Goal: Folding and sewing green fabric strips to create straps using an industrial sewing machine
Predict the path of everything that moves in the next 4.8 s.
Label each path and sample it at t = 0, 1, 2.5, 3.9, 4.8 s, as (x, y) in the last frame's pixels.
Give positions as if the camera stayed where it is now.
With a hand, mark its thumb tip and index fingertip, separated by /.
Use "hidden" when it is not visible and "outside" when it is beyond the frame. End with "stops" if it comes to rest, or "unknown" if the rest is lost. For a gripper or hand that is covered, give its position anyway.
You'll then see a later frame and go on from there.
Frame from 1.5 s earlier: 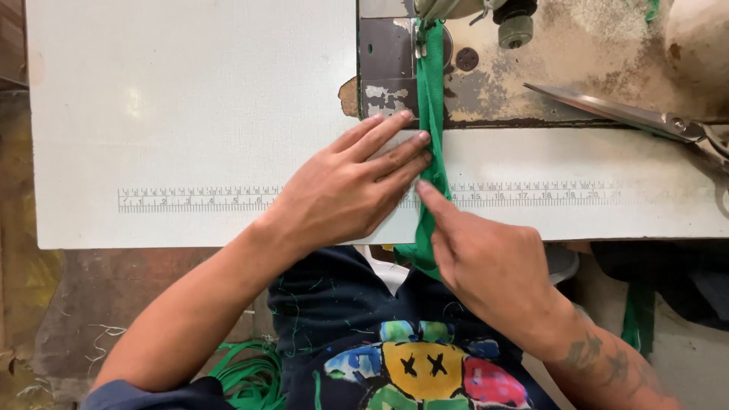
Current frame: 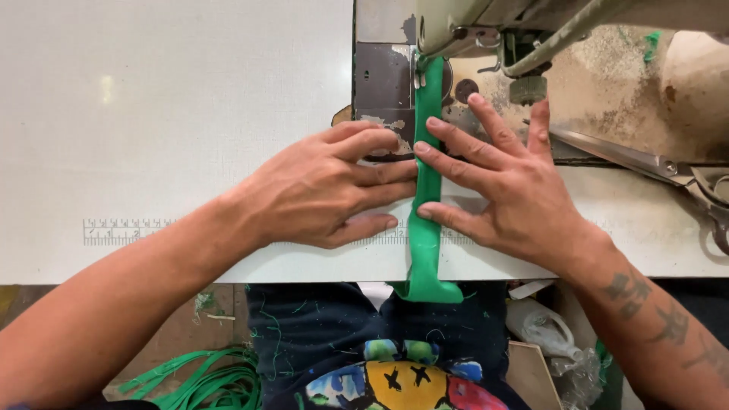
green fabric strip: (428, 182) (465, 249) (432, 204) (428, 179) (428, 167)
left hand: (394, 230)/(421, 187) (433, 271)/(443, 265) (412, 291)/(408, 287) (410, 271)/(413, 224) (410, 189)/(422, 139)
right hand: (423, 218)/(416, 147) (483, 262)/(464, 219) (433, 270)/(413, 218) (413, 251)/(417, 182) (423, 167)/(418, 95)

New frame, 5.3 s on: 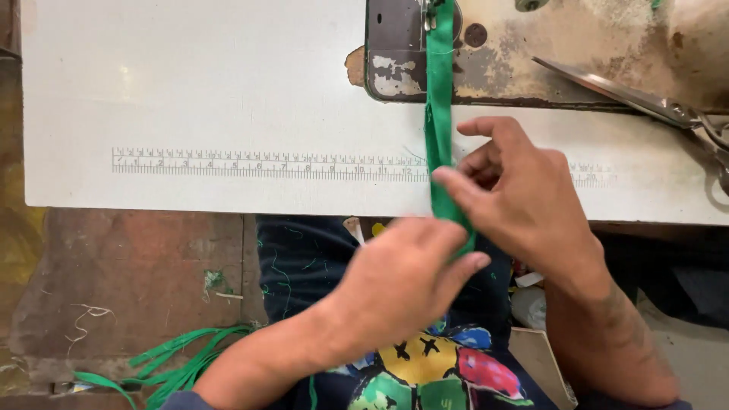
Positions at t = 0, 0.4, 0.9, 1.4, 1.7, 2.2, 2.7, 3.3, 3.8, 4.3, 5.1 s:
green fabric strip: (441, 142) (445, 172) (436, 132) (433, 163) (436, 145) (433, 133) (434, 128) (431, 129) (448, 144) (436, 123) (435, 141)
left hand: (484, 261)/(455, 255) (436, 186)/(430, 169) (410, 215)/(421, 198) (410, 179)/(431, 144) (417, 182)/(430, 140) (411, 183)/(428, 143) (411, 133)/(429, 98) (452, 170)/(420, 121) (433, 196)/(413, 169) (418, 210)/(425, 200) (411, 184)/(432, 139)
right hand: (439, 179)/(459, 131) (457, 175)/(465, 126) (430, 203)/(420, 154) (449, 228)/(461, 175) (427, 168)/(433, 94) (417, 176)/(423, 105) (428, 130)/(428, 60) (448, 102)/(460, 35) (465, 175)/(474, 147) (435, 201)/(425, 154) (423, 172)/(433, 95)

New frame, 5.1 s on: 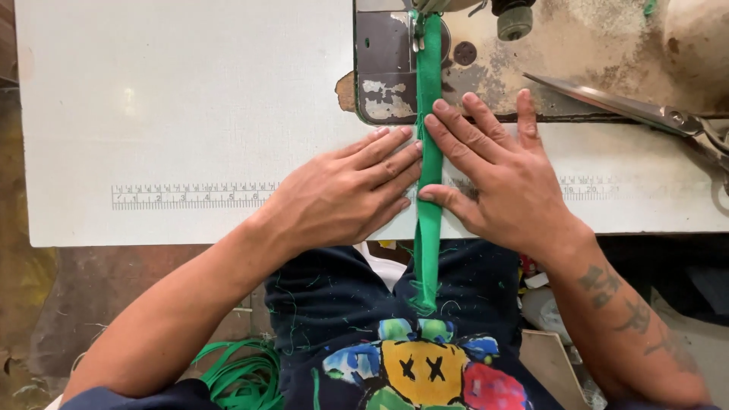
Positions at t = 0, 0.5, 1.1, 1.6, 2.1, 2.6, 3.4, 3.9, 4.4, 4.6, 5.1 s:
green fabric strip: (431, 165) (431, 160) (430, 121) (425, 132) (424, 139) (430, 131) (433, 127) (431, 122) (432, 120) stops
left hand: (408, 208)/(427, 163) (410, 220)/(428, 174) (409, 148)/(422, 110) (409, 138)/(415, 93) (419, 214)/(408, 191) (427, 207)/(419, 195) (408, 228)/(431, 177) (410, 239)/(434, 179) (389, 161)/(409, 159) (361, 62)/(374, 64) (395, 105)/(409, 100)
right hand: (420, 196)/(426, 121) (415, 208)/(419, 130) (425, 141)/(418, 60) (436, 172)/(451, 162) (438, 192)/(459, 191) (444, 195)/(463, 199) (445, 200)/(453, 204) (439, 209)/(442, 201) (436, 204)/(438, 204) (431, 208)/(433, 201) (424, 214)/(426, 200)

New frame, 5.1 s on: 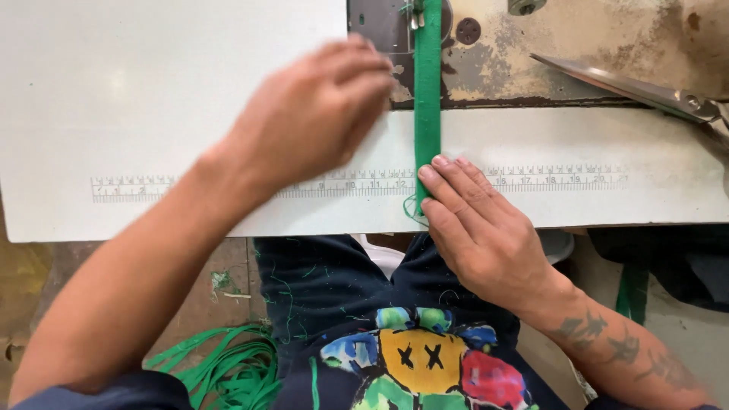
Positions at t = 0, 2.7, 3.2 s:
green fabric strip: (427, 108) (419, 80) (421, 78)
left hand: (389, 97)/(404, 91) (363, 49)/(363, 53) (384, 168)/(409, 137)
right hand: (420, 215)/(423, 200) (422, 162)/(441, 126) (427, 143)/(438, 142)

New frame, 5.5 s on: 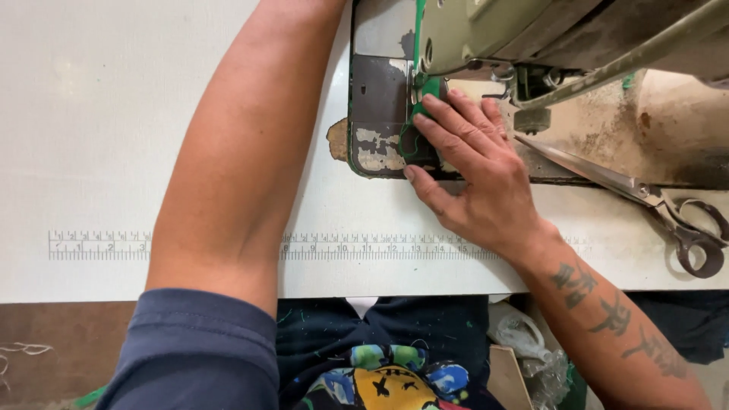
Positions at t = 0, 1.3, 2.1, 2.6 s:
green fabric strip: (425, 89) (423, 91) (426, 103) (445, 96)
left hand: (351, 27)/(344, 30) (362, 3)/outside (388, 148)/(394, 100) (371, 110)/(365, 65)
right hand: (409, 169)/(416, 120) (524, 71)/(514, 64) (475, 114)/(425, 99) (493, 112)/(431, 84)

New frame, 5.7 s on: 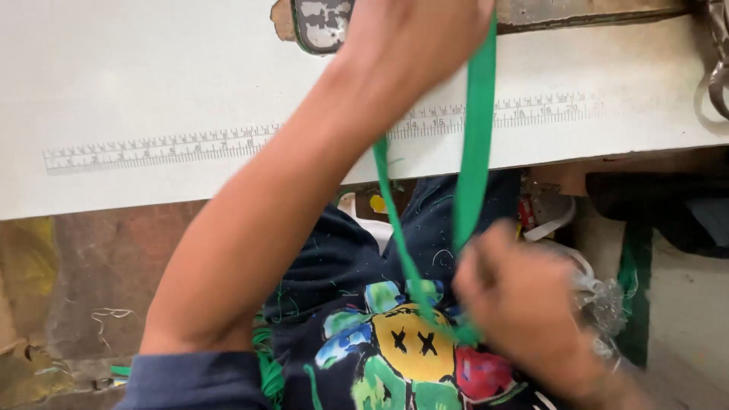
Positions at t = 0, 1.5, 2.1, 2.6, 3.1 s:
green fabric strip: (477, 142) (365, 138) (498, 212) (351, 141) (496, 153)
left hand: outside/(441, 41) (432, 105)/(465, 108) (442, 269)/(463, 235) (413, 135)/(434, 121) (410, 237)/(432, 216)
right hand: (466, 256)/(480, 273) (409, 296)/(401, 269) (493, 99)/(510, 97) (432, 290)/(415, 263) (521, 194)/(531, 192)

